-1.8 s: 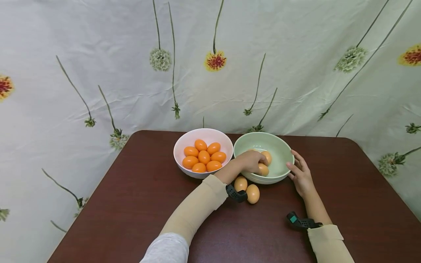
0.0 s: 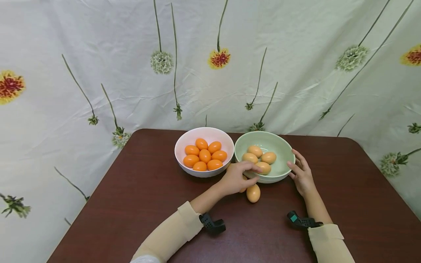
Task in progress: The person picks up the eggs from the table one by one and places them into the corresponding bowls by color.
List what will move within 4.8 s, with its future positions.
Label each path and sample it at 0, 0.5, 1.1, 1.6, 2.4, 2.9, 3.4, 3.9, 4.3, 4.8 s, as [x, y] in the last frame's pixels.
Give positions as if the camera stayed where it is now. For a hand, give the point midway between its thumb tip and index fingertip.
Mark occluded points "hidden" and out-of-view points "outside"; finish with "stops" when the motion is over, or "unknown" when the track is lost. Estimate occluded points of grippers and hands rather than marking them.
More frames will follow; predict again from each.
light brown egg: [253, 193] [253, 193] [255, 194] [261, 202] [260, 202] [261, 197] [265, 189] [266, 177] [265, 168] [267, 166]
left hand: [251, 176] [251, 185] [255, 196] [258, 203] [258, 204] [258, 199] [262, 191] [264, 179] [264, 170] [264, 166]

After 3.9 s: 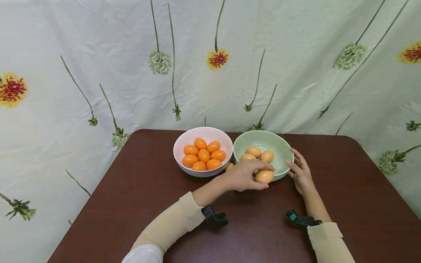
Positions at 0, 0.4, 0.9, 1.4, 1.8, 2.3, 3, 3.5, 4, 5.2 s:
light brown egg: [264, 176] [264, 167] [265, 165] [265, 165] [264, 163] [262, 163] [261, 167] [260, 167] hidden [254, 165]
left hand: [262, 178] [262, 169] [263, 166] [262, 167] [261, 165] [258, 164] [254, 167] [255, 164] [256, 156] [250, 167]

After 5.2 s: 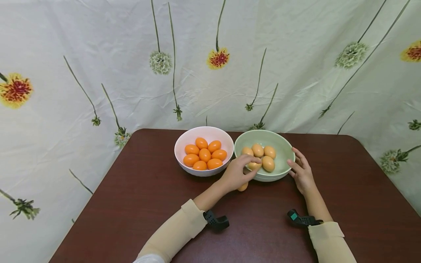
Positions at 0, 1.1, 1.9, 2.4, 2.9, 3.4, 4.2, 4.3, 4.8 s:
light brown egg: [243, 186] [241, 182] [248, 187] [249, 190] [249, 191] [252, 194] [261, 183] [261, 180] [262, 168]
left hand: [250, 166] [239, 179] [242, 186] [245, 192] [245, 192] [247, 197] [256, 185] [256, 182] [258, 170]

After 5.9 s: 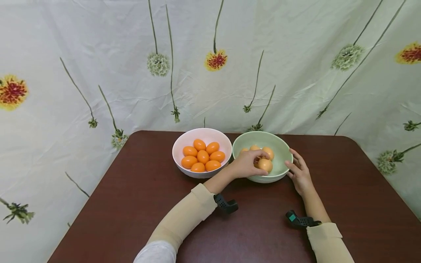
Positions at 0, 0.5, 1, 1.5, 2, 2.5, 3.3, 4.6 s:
light brown egg: [265, 165] [264, 166] [263, 168] [262, 169] [261, 169] [261, 169] hidden [257, 170]
left hand: [260, 166] [260, 168] [258, 168] [257, 170] [255, 171] [255, 170] [257, 161] [237, 167]

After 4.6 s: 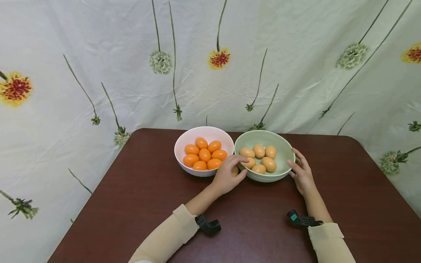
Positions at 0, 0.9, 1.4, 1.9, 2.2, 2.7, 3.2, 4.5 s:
light brown egg: [234, 171] [234, 172] [236, 174] [239, 180] [240, 183] [240, 184] [240, 183] [257, 175]
left hand: [239, 166] [233, 175] [233, 176] [234, 181] [234, 183] [233, 185] [233, 185] [250, 175]

